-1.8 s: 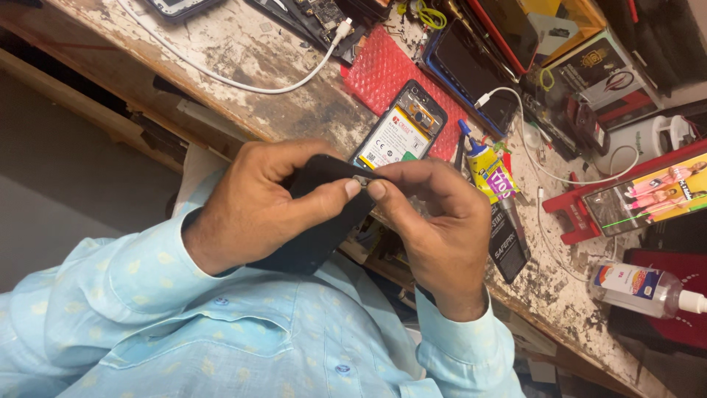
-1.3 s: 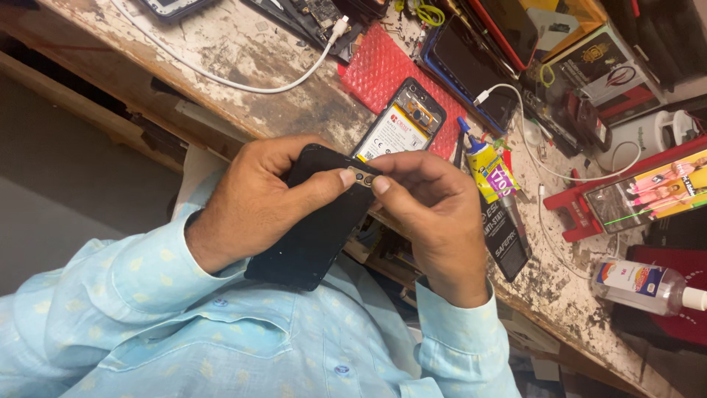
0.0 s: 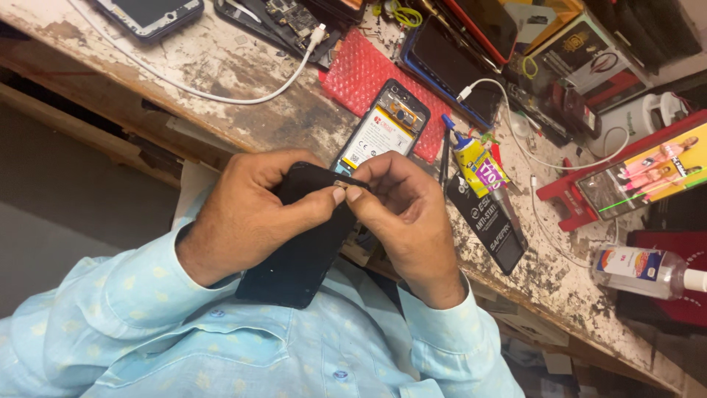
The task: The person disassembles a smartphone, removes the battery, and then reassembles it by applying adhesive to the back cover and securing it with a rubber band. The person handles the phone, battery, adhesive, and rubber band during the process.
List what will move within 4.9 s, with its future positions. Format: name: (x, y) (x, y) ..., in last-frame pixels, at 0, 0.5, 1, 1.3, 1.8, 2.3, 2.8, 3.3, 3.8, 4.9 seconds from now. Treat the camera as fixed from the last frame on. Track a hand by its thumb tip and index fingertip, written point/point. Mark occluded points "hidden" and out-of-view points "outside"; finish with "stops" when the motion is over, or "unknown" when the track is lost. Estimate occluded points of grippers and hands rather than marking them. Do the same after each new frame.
phone back cover, teal outside and black inside: (302, 237) (311, 230) (339, 196) (395, 205) (516, 247) (503, 239) (486, 214) (439, 208) (380, 192) (401, 213)
smartphone body with battery: (381, 135) (381, 135) (381, 135) (381, 135) (386, 145) (379, 126) (354, 127) (358, 123) (372, 110) (372, 110)
yellow adhesive tube with blue nozzle: (477, 163) (477, 163) (477, 163) (477, 163) (477, 163) (477, 163) (477, 163) (477, 163) (477, 163) (507, 197)
left hand: (336, 196)/(340, 193) (340, 182)/(343, 184) (347, 128)/(348, 136) (382, 148)/(399, 157) (396, 170)/(360, 106) (388, 132)/(387, 99) (365, 137)/(357, 87) (359, 130)/(342, 78) (353, 98)/(414, 129) (404, 168)/(437, 152)
right hand: (351, 193)/(353, 184) (358, 197)/(363, 162) (405, 222)/(317, 182) (448, 234)/(361, 186) (546, 295)/(498, 222) (541, 283)/(486, 219) (528, 248)/(471, 198) (490, 231)/(430, 186) (439, 227)/(409, 202) (515, 199)/(534, 190)

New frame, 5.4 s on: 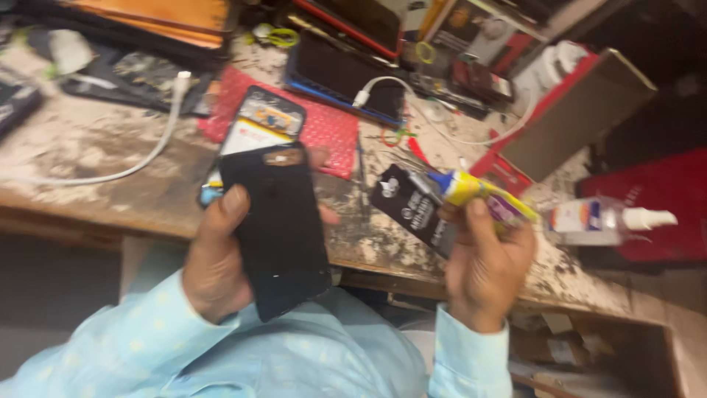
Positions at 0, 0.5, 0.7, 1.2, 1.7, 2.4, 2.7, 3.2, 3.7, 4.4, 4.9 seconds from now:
phone back cover, teal outside and black inside: (278, 230) (304, 246) (305, 248) (302, 247) (304, 249) (293, 247) (284, 255) (291, 254) (293, 253) (286, 261) (264, 223)
yellow adhesive tube with blue nozzle: (481, 197) (382, 232) (378, 229) (371, 239) (375, 231) (384, 235) (420, 218) (426, 219) (427, 217) (405, 219) (386, 195)
left hand: (234, 189)/(308, 156) (251, 170)/(345, 173) (252, 176)/(345, 177) (250, 171)/(346, 173) (255, 176)/(348, 177) (235, 163)/(337, 177) (207, 160)/(327, 171) (215, 160)/(336, 170) (216, 161)/(339, 173) (215, 188)/(322, 206) (198, 143)/(302, 161)
right hand: (470, 203)/(480, 190) (377, 235)/(389, 227) (372, 234)/(383, 226) (365, 243)/(376, 235) (365, 237)/(379, 230) (378, 242)/(392, 236) (419, 227)/(433, 216) (423, 228)/(439, 217) (424, 225)/(438, 214) (400, 222)/(414, 215) (385, 192)/(396, 182)

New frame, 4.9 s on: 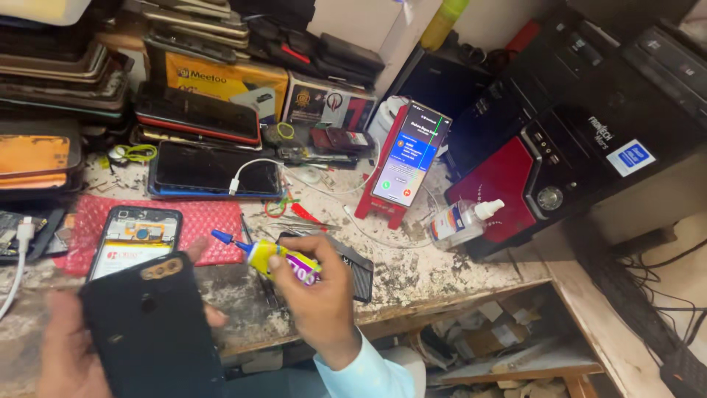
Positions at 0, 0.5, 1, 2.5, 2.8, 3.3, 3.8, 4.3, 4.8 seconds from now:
phone back cover, teal outside and black inside: (152, 337) (124, 372) (160, 329) (129, 357) (135, 358) (158, 334) (262, 314) (325, 305) (337, 298)
smartphone body with battery: (135, 245) (135, 245) (135, 245) (135, 245) (135, 245) (135, 245) (135, 245) (141, 267) (133, 257)
yellow adhesive tube with blue nozzle: (282, 261) (250, 274) stops
left hand: (49, 283)/(184, 260) outside/(153, 274) (27, 284)/(170, 245) outside/(140, 273) (10, 305)/(161, 279) (30, 284)/(167, 249) (184, 245)/(275, 242) (163, 279)/(73, 261) (133, 248)/(92, 238)
right hand: (276, 260)/(285, 247) (276, 260)/(284, 240) (269, 288)/(223, 309) (390, 137)/(445, 116) (398, 139)/(447, 120) (382, 188)/(392, 179) (323, 302)/(236, 304) (382, 317)/(300, 308) (379, 315)/(317, 287)

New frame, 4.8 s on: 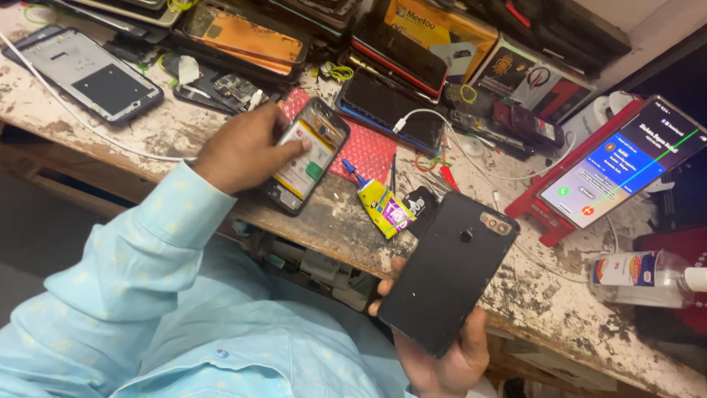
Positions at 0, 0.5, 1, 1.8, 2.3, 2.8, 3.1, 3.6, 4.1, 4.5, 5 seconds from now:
phone back cover, teal outside and black inside: (447, 273) (450, 229) (338, 199) (315, 196) (317, 197) (312, 202) (314, 203) (324, 218) (316, 217) (308, 219) (301, 211)
smartphone body with battery: (304, 155) (291, 172) (283, 185) (294, 190) (299, 192) (297, 197) (301, 198) (311, 212) (303, 210) (296, 212) (289, 205)
left hand: (307, 148)/(286, 130) (283, 171)/(290, 146) (264, 200)/(313, 178) (262, 197)/(311, 174) (302, 223)/(316, 182) (299, 221)/(310, 185) (298, 216)/(314, 186) (301, 220)/(325, 199) (292, 204)/(320, 198) (285, 199)/(315, 199) (277, 177)/(305, 185)
right hand: (486, 314)/(432, 254) (486, 272)/(442, 215) (317, 253)/(344, 199) (298, 248)/(321, 196) (306, 247)/(319, 195) (295, 252)/(311, 197) (293, 253)/(312, 197) (328, 189)/(348, 148) (328, 179)/(334, 170) (354, 165)/(349, 175) (341, 213)/(339, 206)

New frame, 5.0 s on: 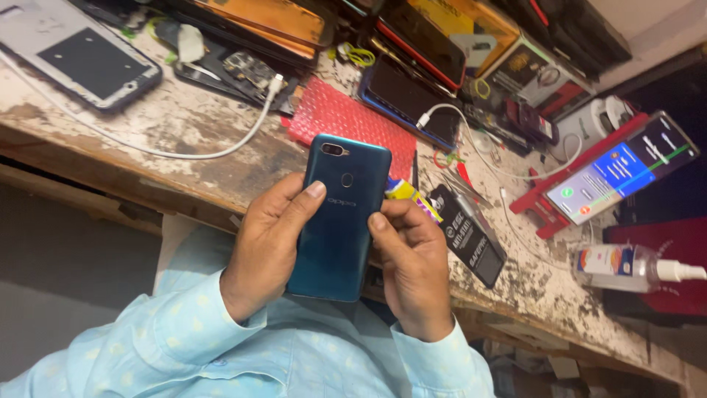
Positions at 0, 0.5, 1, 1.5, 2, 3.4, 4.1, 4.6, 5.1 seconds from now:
phone back cover, teal outside and black inside: (339, 218) (361, 226) (360, 235) (357, 236) (363, 241) (358, 225) (346, 196) hidden hidden
smartphone body with battery: (339, 218) (361, 226) (360, 235) (357, 236) (361, 239) (358, 225) (349, 193) (320, 191) (327, 209)
left hand: (320, 185)/(344, 191) (346, 210)/(367, 196) (350, 220)/(376, 203) (347, 221)/(367, 207) (361, 231)/(359, 223) (338, 216)/(365, 197) (319, 176)/(312, 145) (317, 204)/(313, 150) (327, 219)/(328, 169)
right hand: (378, 218)/(373, 210) (406, 196)/(417, 162) (398, 175)/(387, 170) (392, 177)/(377, 163) (394, 181)/(381, 175) (408, 209)/(398, 201) (359, 243)/(379, 233) (360, 228)/(387, 184) (366, 234)/(377, 199)

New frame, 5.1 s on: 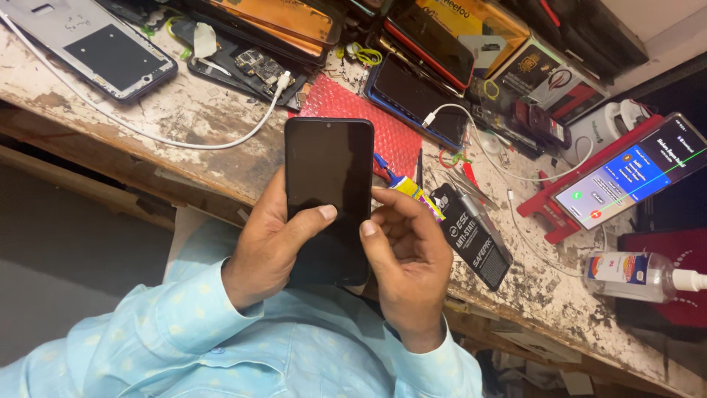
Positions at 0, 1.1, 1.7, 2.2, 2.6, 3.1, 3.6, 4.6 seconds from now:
smartphone body with battery: (328, 201) (319, 196) (319, 198) (289, 193) (254, 194) (238, 155) (236, 153) (283, 49)
yellow-green rubber band: (367, 55) (367, 55) (367, 55) (367, 55) (367, 55) (367, 55) (375, 29) (406, 106)
left hand: (327, 211)/(331, 162) (313, 205)/(320, 159) (314, 208)/(322, 164) (281, 205)/(295, 160) (244, 208)/(260, 166) (238, 164)/(246, 127) (238, 154)/(196, 65) (307, 74)/(303, 58)
right hand: (366, 228)/(378, 193) (356, 218)/(368, 189) (355, 221)/(371, 190) (327, 205)/(331, 177) (290, 192)/(293, 180) (375, 79)/(381, 76) (382, 42)/(386, 39) (429, 105)/(428, 87)

